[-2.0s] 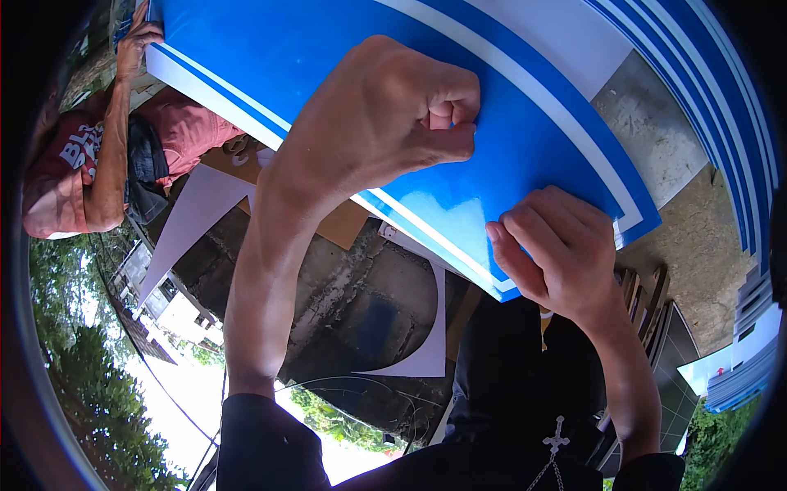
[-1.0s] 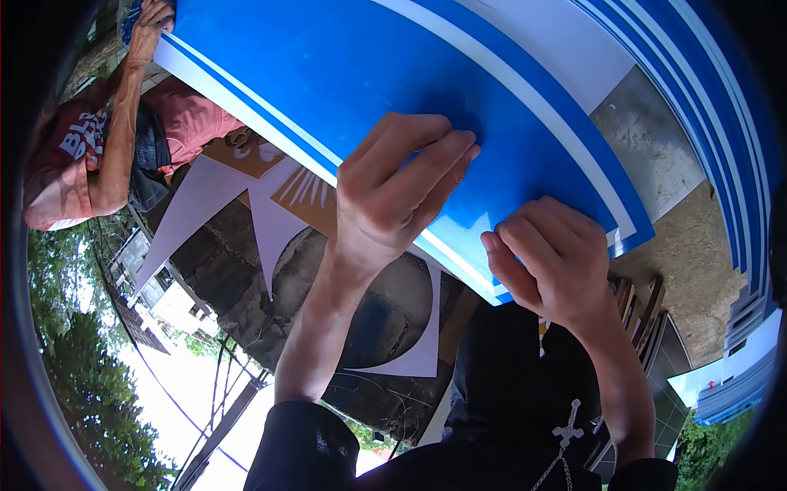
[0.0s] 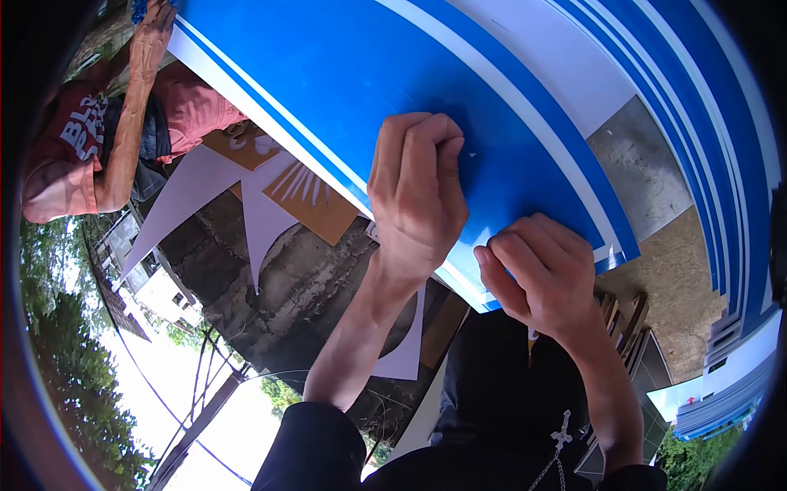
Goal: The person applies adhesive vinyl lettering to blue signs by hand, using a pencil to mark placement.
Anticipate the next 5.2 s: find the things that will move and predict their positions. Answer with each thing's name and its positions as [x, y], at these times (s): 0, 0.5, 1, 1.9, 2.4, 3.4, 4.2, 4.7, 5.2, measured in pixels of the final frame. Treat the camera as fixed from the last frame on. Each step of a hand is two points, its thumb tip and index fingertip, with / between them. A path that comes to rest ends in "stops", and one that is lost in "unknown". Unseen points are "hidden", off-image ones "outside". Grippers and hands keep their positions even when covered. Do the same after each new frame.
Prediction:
blue vinyl T cutout: hidden hidden hidden hidden [436, 137] [401, 151] [319, 227] [355, 254] hidden
left hand: [448, 139]/[456, 134] [460, 147]/[466, 141] [459, 162]/[462, 152] [460, 152]/[466, 141] [412, 136]/[416, 135] [403, 159]/[399, 166] [296, 254]/[309, 243] [366, 270]/[346, 271] [333, 139]/[330, 130]
right hand: [482, 248]/[508, 261] [482, 250]/[507, 263] [481, 251]/[506, 262] [482, 248]/[508, 261] [478, 243]/[505, 257] [468, 243]/[494, 256] [444, 239]/[453, 222] [354, 241]/[335, 240] [486, 187]/[500, 223]

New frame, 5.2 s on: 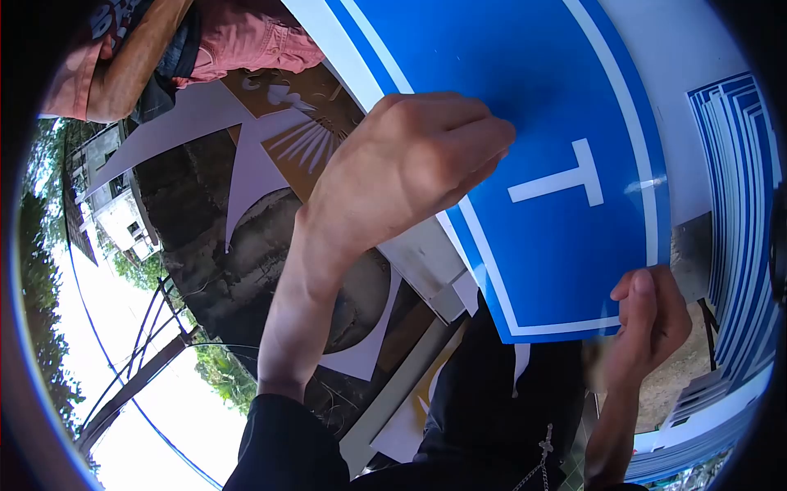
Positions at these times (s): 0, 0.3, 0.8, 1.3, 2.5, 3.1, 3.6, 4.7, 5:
blue vinyl E cutout scrap: hidden hidden hidden hidden hidden hidden hidden [568, 86] [562, 101]
left hand: [490, 146]/[501, 138] [558, 118]/[561, 113] [600, 125]/[584, 110] [574, 126]/[569, 123] [576, 126]/[572, 125] [577, 111]/[573, 110] [590, 115]/[593, 96] [550, 58]/[545, 64] [539, 120]/[546, 124]
right hand: [639, 274]/[618, 296] [650, 257]/[637, 272] [637, 244]/[633, 257] [636, 244]/[631, 263] [638, 249]/[637, 279] [643, 247]/[644, 278] [646, 250]/[646, 279] [651, 252]/[650, 272] [651, 250]/[652, 267]

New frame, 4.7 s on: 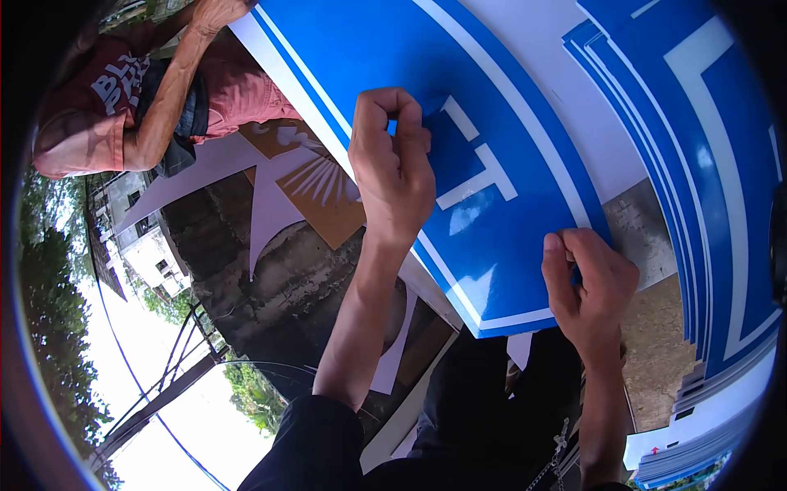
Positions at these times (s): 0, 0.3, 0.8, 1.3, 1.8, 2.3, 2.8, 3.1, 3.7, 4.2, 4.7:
blue vinyl E cutout scrap: [433, 120] [414, 139] [353, 146] [384, 191] [386, 233] [434, 203] [482, 235] [464, 226] [468, 227] [473, 231] [476, 235]
left hand: [408, 107]/[413, 110] [394, 160]/[404, 160] [297, 163]/[312, 155] [367, 249]/[363, 248] [376, 277]/[360, 263] [348, 199]/[333, 176] [358, 115]/[357, 105] [367, 113]/[365, 105] [375, 113]/[363, 108] [375, 108]/[371, 105] [376, 119]/[371, 113]
right hand: [548, 237]/[556, 256] [549, 235]/[558, 251] [487, 248]/[498, 253] [420, 204]/[417, 191] [404, 195]/[369, 187] [441, 181]/[425, 179] [477, 215]/[468, 225] [469, 211]/[469, 229] [470, 207]/[475, 231] [478, 209]/[478, 231] [482, 213]/[482, 231]

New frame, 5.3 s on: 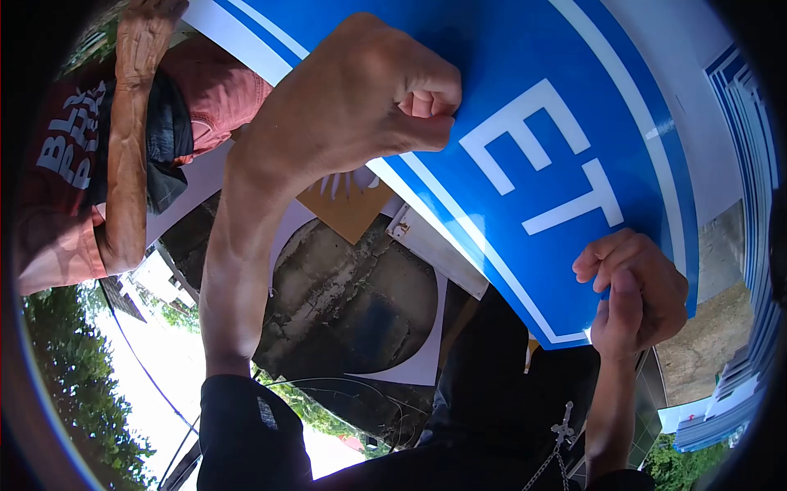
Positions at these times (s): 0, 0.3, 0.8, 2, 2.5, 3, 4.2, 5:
left hand: [447, 123]/[442, 117] [440, 122]/[444, 114] [446, 122]/[446, 111] [437, 127]/[441, 110] [446, 133]/[453, 115] [435, 134]/[441, 121] [439, 131]/[450, 123] [437, 124]/[439, 111]

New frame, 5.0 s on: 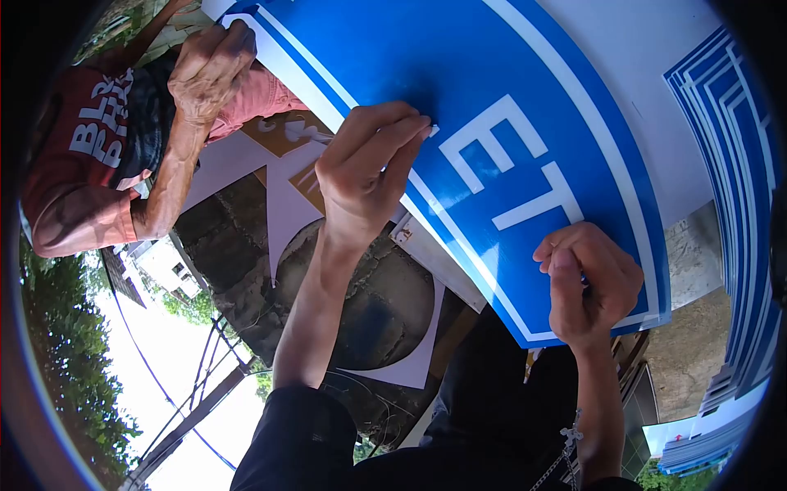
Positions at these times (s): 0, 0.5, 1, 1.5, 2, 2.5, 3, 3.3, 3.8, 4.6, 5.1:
blue vinyl E cutout scrap: hidden hidden hidden [492, 246] [598, 214] [593, 244] [590, 242] [590, 246] [593, 252] [597, 253] [598, 262]
blue vinyl L cutout: [430, 125] [406, 80] [409, 27] [462, 276] hidden hidden hidden hidden hidden hidden hidden
left hand: [421, 134]/[421, 123] [378, 64]/[395, 62] [363, 32]/[369, 23] [436, 280]/[425, 263] [400, 70]/[398, 57] [427, 25]/[419, 21] [429, 29]/[422, 25] [428, 35]/[426, 28] [426, 35]/[424, 36] [429, 34]/[427, 30] [433, 40]/[425, 40]
right hand: [563, 253]/[565, 267] [561, 249]/[554, 264] [562, 235]/[561, 245] [539, 231]/[471, 154] [629, 181]/[596, 158] [622, 187]/[598, 161] [617, 186]/[595, 160] [615, 191]/[598, 176] [617, 202]/[598, 188] [625, 208]/[600, 190] [625, 215]/[601, 196]

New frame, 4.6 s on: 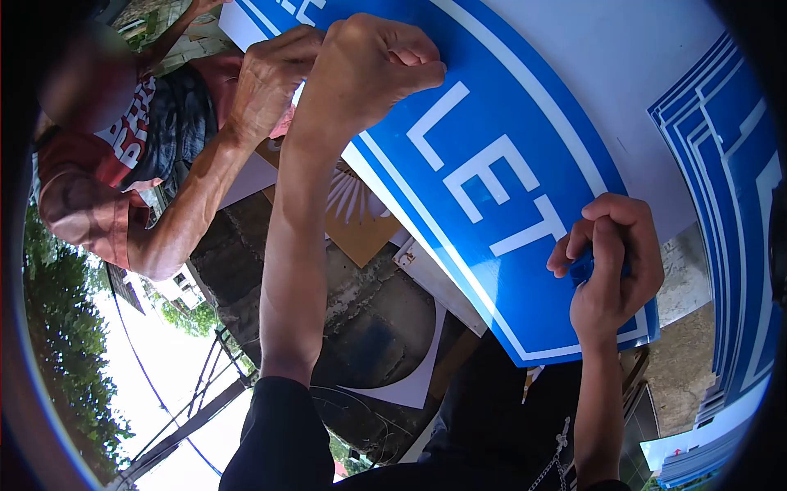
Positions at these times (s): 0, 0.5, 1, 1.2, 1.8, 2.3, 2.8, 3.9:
blue vinyl E cutout scrap: [582, 266] [584, 274] [575, 273] [573, 273] [572, 274] [565, 273] [558, 276] hidden
left hand: [433, 67]/[432, 63] [437, 73]/[430, 73] [436, 77]/[427, 62] [443, 81]/[438, 63] [437, 77]/[428, 75] [432, 74]/[423, 78] [429, 75]/[425, 75] [407, 102]/[401, 122]
right hand: [608, 224]/[585, 209] [608, 230]/[586, 215] [596, 227]/[577, 216] [593, 227]/[574, 217] [584, 225]/[571, 228] [578, 225]/[566, 225] [574, 227]/[557, 227] [570, 214]/[551, 211]

